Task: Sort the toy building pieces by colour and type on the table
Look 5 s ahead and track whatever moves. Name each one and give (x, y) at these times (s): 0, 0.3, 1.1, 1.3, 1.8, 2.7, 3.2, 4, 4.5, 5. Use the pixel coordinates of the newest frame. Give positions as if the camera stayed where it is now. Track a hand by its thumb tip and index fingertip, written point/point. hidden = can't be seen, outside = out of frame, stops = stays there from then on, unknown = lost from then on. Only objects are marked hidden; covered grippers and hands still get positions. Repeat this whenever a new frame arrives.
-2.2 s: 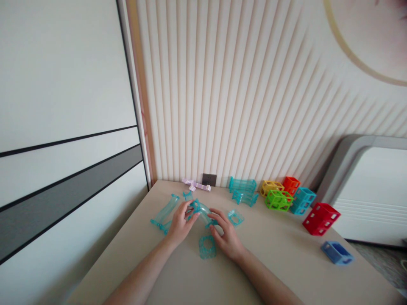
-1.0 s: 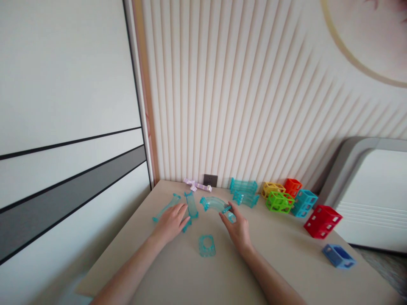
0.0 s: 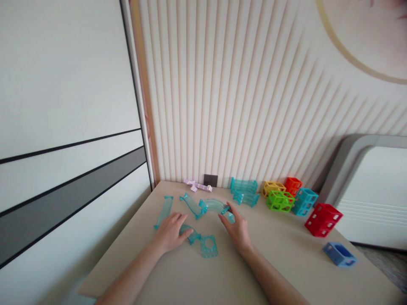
curved teal track piece: (214, 205) (215, 204) (218, 202) (217, 202) (213, 204) (211, 203) (208, 200) (206, 199) (220, 202) (239, 200)
curved teal track piece: (187, 231) (185, 230) (203, 206) (208, 208) (209, 209) (209, 207) (206, 204) (205, 202) (218, 206) (238, 203)
teal square plate with hole: (231, 218) (231, 218) (231, 218) (231, 218) (231, 218) (231, 218) (233, 215) (222, 230) stops
left hand: (191, 229)/(189, 218) (178, 235)/(182, 225) (203, 209)/(201, 198) (206, 210)/(202, 198) (205, 211)/(199, 200) (202, 209)/(196, 200) (200, 207)/(194, 199) (199, 207)/(192, 199) (213, 211)/(205, 201) (234, 208)/(227, 198)
right hand: (221, 214)/(225, 202) (221, 213)/(225, 202) (223, 211)/(229, 201) (221, 213)/(227, 202) (218, 215)/(224, 203) (217, 214)/(226, 200) (229, 208)/(232, 198) (223, 212)/(226, 199) (225, 208)/(231, 196) (246, 207)/(254, 195)

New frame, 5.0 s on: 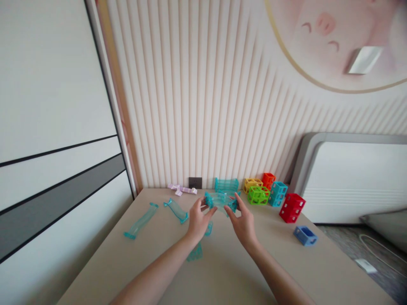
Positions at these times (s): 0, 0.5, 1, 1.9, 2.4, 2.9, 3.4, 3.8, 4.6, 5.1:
curved teal track piece: (221, 199) (233, 199) (233, 207) stops
curved teal track piece: (219, 202) (232, 205) (232, 210) stops
left hand: (216, 207)/(209, 199) (228, 210)/(224, 202) (225, 215)/(222, 206) (225, 214)/(221, 208) (225, 214)/(221, 208) (224, 211)/(220, 207) (225, 211)/(220, 205) (224, 214)/(220, 207) stops
right hand: (226, 205)/(233, 192) (238, 206)/(242, 199) (236, 212)/(239, 208) (236, 214)/(239, 204) (235, 215)/(241, 204) (235, 215)/(238, 213) (236, 214)/(239, 210) (237, 218)/(239, 214) (237, 213)/(241, 210) (239, 218)/(243, 213)

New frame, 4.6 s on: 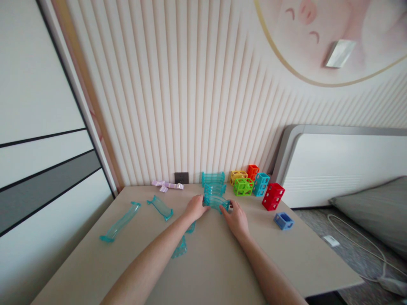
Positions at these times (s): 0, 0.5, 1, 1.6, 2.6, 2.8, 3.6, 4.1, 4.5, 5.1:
teal square plate with hole: (180, 247) (180, 247) (180, 247) (180, 247) (177, 238) (176, 237) (174, 241) (177, 240) (178, 241) (198, 241)
teal square plate with hole: (191, 228) (191, 228) (191, 228) (191, 228) (188, 220) (176, 229) (174, 236) (177, 236) (178, 238) (198, 237)
left hand: (209, 208)/(205, 202) (210, 208)/(205, 203) (206, 204)/(202, 197) (149, 227)/(153, 225) (172, 250)/(174, 220) (171, 250)/(171, 217) (173, 252)/(175, 225) (172, 253)/(175, 226) (173, 253)/(175, 232) (171, 252)/(175, 232)
right hand: (222, 205)/(226, 202) (224, 210)/(228, 205) (224, 208)/(227, 203) (227, 214)/(230, 208) (192, 221)/(188, 213) (182, 223)/(175, 220) (173, 249)/(170, 230) (179, 248)/(177, 239) (176, 253)/(174, 243) (201, 247)/(198, 244)

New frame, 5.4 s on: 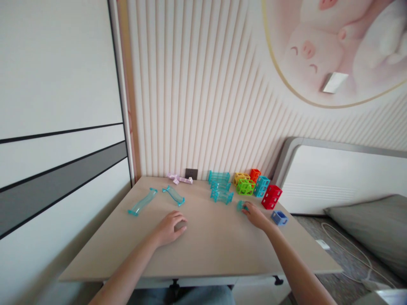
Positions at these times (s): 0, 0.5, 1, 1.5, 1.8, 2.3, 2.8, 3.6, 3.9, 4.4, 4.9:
long wavy teal track piece: (143, 202) (143, 202) (143, 202) (143, 202) (156, 198) (158, 189) (162, 187) (170, 191) (169, 190) (170, 191) (175, 196)
long wavy teal track piece: (174, 195) (174, 195) (174, 195) (174, 195) (174, 194) (182, 197) (182, 189) (180, 191) (179, 190) (181, 191) (184, 208)
left hand: (184, 228)/(187, 224) (184, 227)/(187, 226) (179, 218)/(183, 215) (148, 207)/(147, 200) (151, 209)/(153, 204) (159, 190)/(163, 193) (166, 190)/(168, 191) (175, 195)/(175, 195) (172, 194)/(173, 195) (174, 197)/(174, 195) (177, 201)/(177, 202)
right hand: (243, 210)/(240, 210) (240, 207)/(243, 197) (242, 201)/(246, 196) (206, 203)/(200, 199) (173, 210)/(173, 199) (186, 204)/(183, 202) (189, 197)/(187, 200) (176, 209)/(180, 209) (177, 208)/(181, 209) (178, 208)/(182, 202) (193, 205)/(186, 196)

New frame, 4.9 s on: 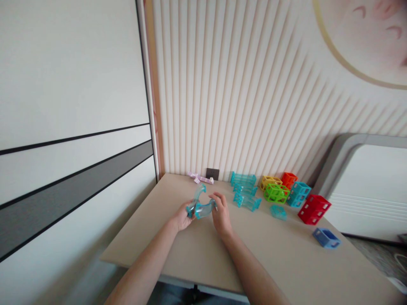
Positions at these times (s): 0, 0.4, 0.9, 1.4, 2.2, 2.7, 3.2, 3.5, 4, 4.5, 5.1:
long wavy teal track piece: (197, 198) (200, 209) (199, 205) (201, 197) (202, 199) (198, 201) (200, 196) (206, 196) (206, 196) (207, 196) (237, 216)
long wavy teal track piece: (205, 209) (203, 214) (202, 207) (202, 199) (204, 198) (199, 199) (201, 193) (206, 193) (206, 193) (207, 193) (237, 213)
left hand: (198, 202)/(198, 202) (203, 208)/(205, 210) (202, 205)/(204, 205) (200, 199)/(201, 198) (198, 199)/(200, 192) (190, 194)/(191, 188) (184, 188)/(188, 189) (191, 191)/(194, 192) (191, 192)/(194, 192) (194, 194)/(195, 191) (224, 222)/(223, 212)
right hand: (215, 208)/(208, 197) (214, 206)/(205, 199) (217, 207)/(212, 190) (207, 202)/(203, 199) (203, 209)/(204, 195) (202, 209)/(200, 198) (209, 200)/(212, 189) (219, 194)/(217, 189) (219, 194)/(215, 191) (220, 194)/(217, 190) (252, 218)/(251, 208)

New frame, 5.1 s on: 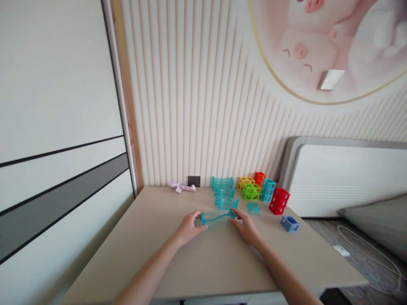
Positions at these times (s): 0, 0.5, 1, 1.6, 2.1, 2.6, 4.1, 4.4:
long wavy teal track piece: (218, 219) (227, 221) stops
long wavy teal track piece: (218, 216) (227, 218) stops
lilac patterned strap: (183, 187) (183, 187) (183, 187) (183, 187) (183, 187) (183, 187) hidden (183, 216)
left hand: (206, 227)/(204, 217) (214, 232)/(213, 218) (213, 227)/(213, 213) (213, 227)/(214, 212) stops
right hand: (231, 218)/(229, 209) (241, 222)/(239, 211) (242, 221)/(240, 212) (250, 218)/(248, 209) (250, 215)/(251, 206) (257, 220)/(254, 208) (210, 226)/(201, 221) (196, 208)/(196, 197)

